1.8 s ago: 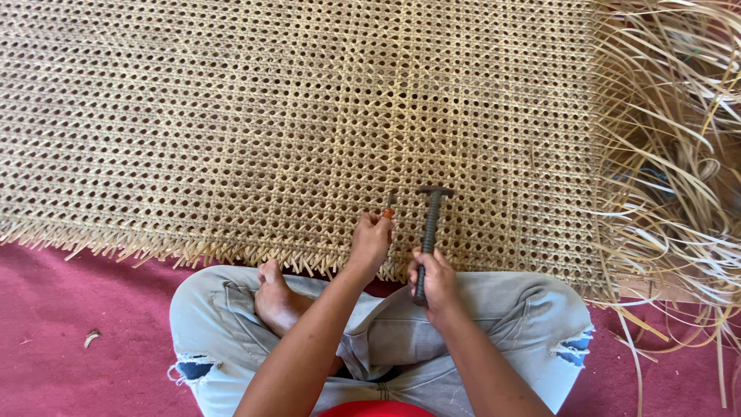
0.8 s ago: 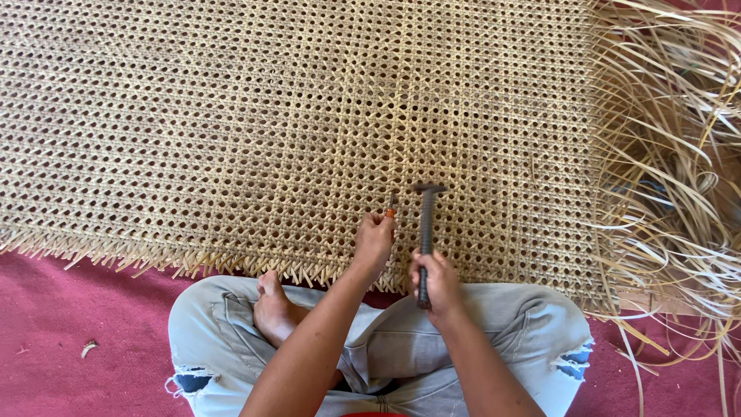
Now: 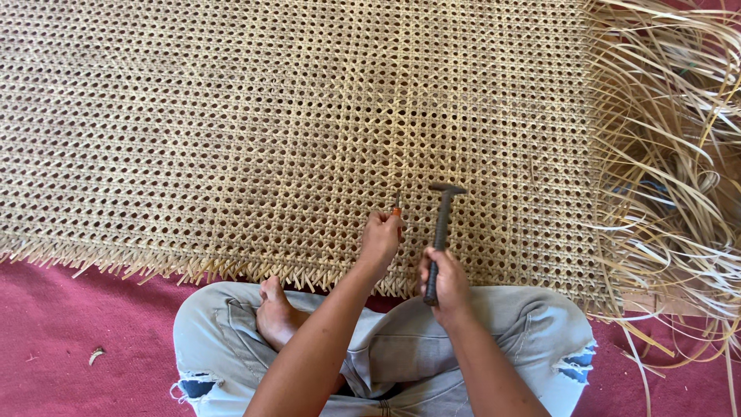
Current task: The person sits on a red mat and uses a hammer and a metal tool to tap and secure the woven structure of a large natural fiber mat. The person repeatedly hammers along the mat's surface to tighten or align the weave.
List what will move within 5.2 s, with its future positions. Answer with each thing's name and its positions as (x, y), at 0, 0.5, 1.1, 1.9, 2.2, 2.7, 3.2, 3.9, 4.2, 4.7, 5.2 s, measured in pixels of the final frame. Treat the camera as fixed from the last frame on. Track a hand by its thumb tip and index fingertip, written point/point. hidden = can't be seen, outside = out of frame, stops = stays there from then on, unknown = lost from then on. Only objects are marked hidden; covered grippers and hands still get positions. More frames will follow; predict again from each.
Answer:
metal hammer with ribbed handle: (441, 234) (464, 226) (414, 232) (433, 228) (457, 217) (419, 224) (414, 224) (435, 217) (449, 196) (409, 210) (415, 215)
small metal pick with orange-red handle: (396, 212) (393, 208) (392, 208) (393, 203) (398, 205) (395, 199) (397, 201) (395, 188) stops
left hand: (400, 222)/(397, 225) (396, 218)/(394, 221) (396, 218)/(393, 221) (401, 211)/(396, 214) (401, 214)/(399, 218) (399, 209)/(394, 211) (400, 212)/(396, 213) (402, 197)/(396, 198) (404, 196)/(398, 198) (399, 194)/(395, 198) (398, 194)/(395, 198)
right hand: (430, 250)/(424, 256) (446, 242)/(441, 242) (408, 255)/(402, 260) (422, 245)/(418, 252) (443, 228)/(439, 235) (413, 242)/(409, 247) (406, 241)/(402, 252) (428, 227)/(435, 217) (442, 205)/(453, 195) (405, 224)/(413, 209) (412, 225)/(418, 213)

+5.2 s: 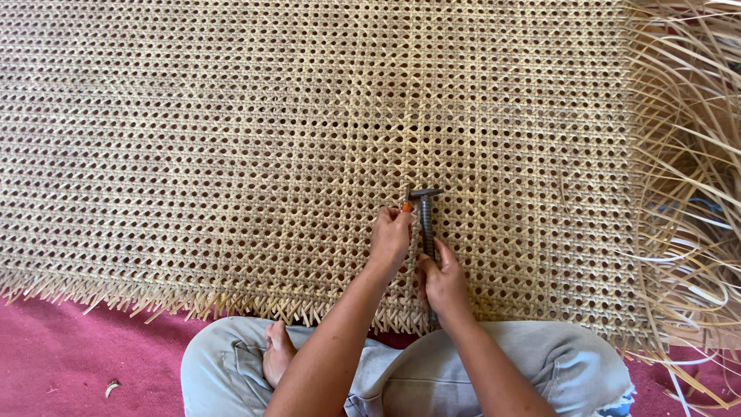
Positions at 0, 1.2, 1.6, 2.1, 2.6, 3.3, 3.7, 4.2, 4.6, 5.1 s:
metal hammer with ribbed handle: (428, 244) (433, 240) (434, 238) (435, 238) (446, 230) (469, 205) (427, 224) (467, 206) (460, 208) (445, 213)
small metal pick with orange-red handle: (406, 207) (407, 209) (406, 208) (408, 211) (406, 210) (408, 192) (407, 192) (407, 181) (410, 179) (407, 173)
left hand: (410, 219)/(407, 221) (406, 218)/(406, 220) (407, 218)/(405, 220) (413, 222)/(409, 222) (409, 224)/(406, 220) (419, 205)/(411, 209) (416, 205)/(410, 210) (414, 191)/(411, 196) (411, 191)/(410, 198) (413, 186)/(406, 188)
right hand: (426, 257)/(432, 240) (431, 254)/(434, 240) (429, 252)/(432, 238) (427, 249)/(436, 239) (439, 243)/(441, 231) (456, 217)/(459, 206) (424, 238)/(424, 226) (453, 221)/(458, 205) (449, 218)/(444, 215) (435, 226)/(435, 213)

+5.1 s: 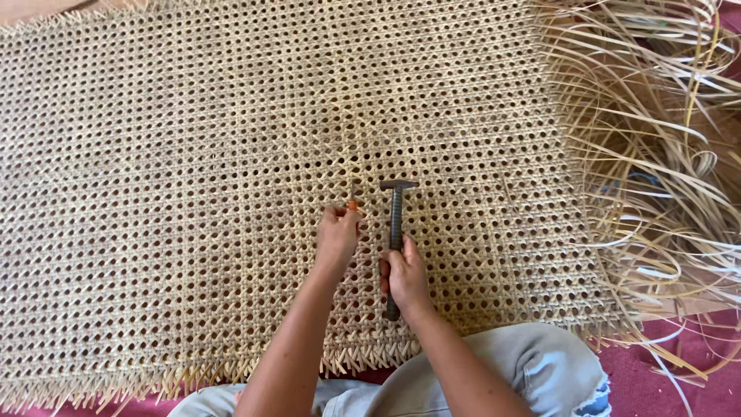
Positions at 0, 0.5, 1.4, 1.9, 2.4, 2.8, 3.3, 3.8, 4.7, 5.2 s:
metal hammer with ribbed handle: (396, 237) (414, 214) (376, 228) (389, 225) (374, 244) (395, 204) (404, 203) (392, 205) (382, 196) (403, 185)
small metal pick with orange-red handle: (352, 205) (343, 198) (340, 167) (335, 173) (332, 181) (332, 163) (331, 162) (329, 154) (330, 137) (347, 136)
left hand: (359, 218)/(355, 220) (350, 214)/(342, 210) (349, 174)/(349, 168) (345, 177)/(345, 172) (342, 187)/(345, 183) (343, 168)/(343, 164) (341, 168)/(343, 163) (340, 159)/(341, 155) (342, 142)/(343, 138) (351, 145)/(351, 141)
right hand: (388, 253)/(388, 238) (409, 230)/(411, 216) (374, 253)/(370, 245) (386, 251)/(380, 244) (371, 269)/(361, 271) (390, 246)/(392, 228) (394, 237)/(398, 220) (394, 243)/(390, 229) (386, 233)/(385, 219) (402, 221)/(397, 208)

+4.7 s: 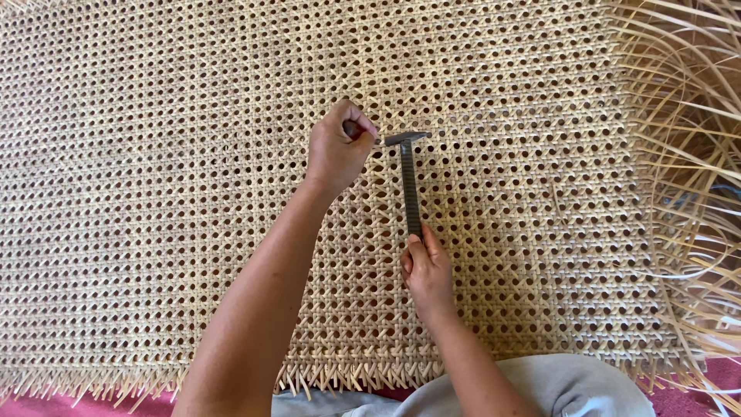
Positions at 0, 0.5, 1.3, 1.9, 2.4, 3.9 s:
metal hammer with ribbed handle: (411, 198) (437, 188) (413, 191) (436, 185) (403, 193) (426, 180)
small metal pick with orange-red handle: (354, 130) (374, 128) (345, 118) (355, 118) (356, 114) (349, 120)
left hand: (368, 136)/(369, 132) (379, 138)/(379, 134) (351, 127)/(346, 107) (366, 118)/(356, 115) (366, 117)/(357, 114) (360, 122)/(354, 118)
right hand: (414, 241)/(413, 222) (434, 230)/(428, 213) (417, 231)/(413, 213) (430, 227)/(432, 209) (412, 231)/(410, 214) (426, 224)/(426, 206)

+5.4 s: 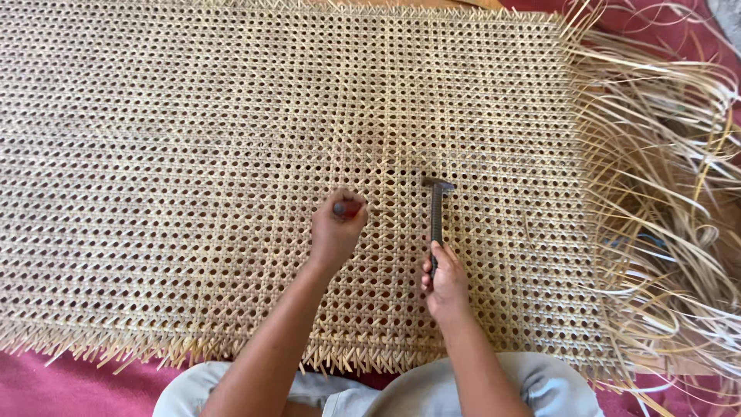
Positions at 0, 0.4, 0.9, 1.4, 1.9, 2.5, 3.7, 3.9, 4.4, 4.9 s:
metal hammer with ribbed handle: (437, 224) (437, 258) (454, 245) (420, 248) (452, 251) (478, 257) (456, 285) (475, 278) (472, 285) (449, 294)
small metal pick with orange-red handle: (348, 210) (365, 223) (373, 192) (378, 191) (384, 201) (381, 212) (368, 234) (376, 233) (379, 237) (370, 237)
left hand: (367, 213)/(366, 202) (381, 226)/(377, 220) (388, 191)/(383, 188) (389, 195)/(384, 190) (392, 206)/(390, 203) (390, 218)/(390, 212) (382, 234)/(377, 232) (389, 235)/(386, 230) (390, 238)/(386, 234) (383, 241)/(380, 242)
right hand: (434, 247)/(431, 241) (436, 287)/(436, 274) (447, 278)/(451, 262) (419, 282)/(420, 264) (435, 279)/(427, 281) (457, 290)/(453, 278) (453, 321)/(452, 302) (462, 316)/(460, 295) (455, 319)/(453, 312) (442, 328)/(439, 311)

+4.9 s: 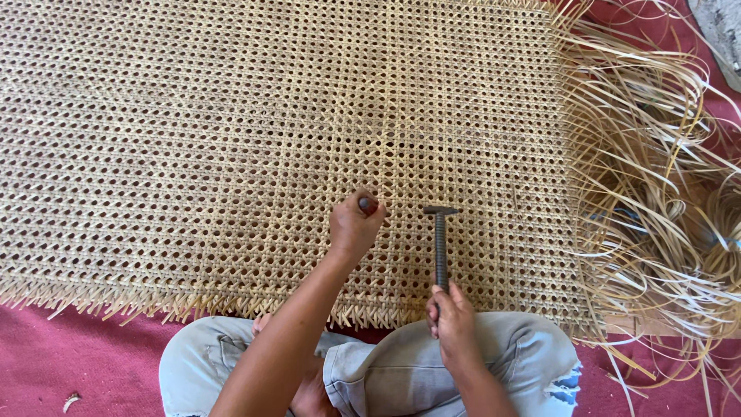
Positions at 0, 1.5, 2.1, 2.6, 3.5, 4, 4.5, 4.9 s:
metal hammer with ribbed handle: (441, 259) (450, 258) (451, 262) (451, 263) (406, 267) (427, 268) (434, 273) (418, 276)
small metal pick with orange-red handle: (368, 206) (370, 219) (368, 220) (362, 212) (373, 214) (369, 224) stops
left hand: (381, 210)/(378, 211) (380, 219)/(376, 220) (380, 222)/(376, 221) (376, 212)/(373, 212) (386, 216)/(380, 217) (383, 227)/(380, 226) (384, 226)/(378, 228) (378, 227)/(376, 224)
right hand: (435, 289)/(431, 276) (442, 295)/(436, 278) (441, 294)/(437, 279) (441, 294)/(436, 280) (403, 303)/(399, 295) (422, 299)/(416, 285) (425, 304)/(418, 292) (413, 306)/(407, 298)

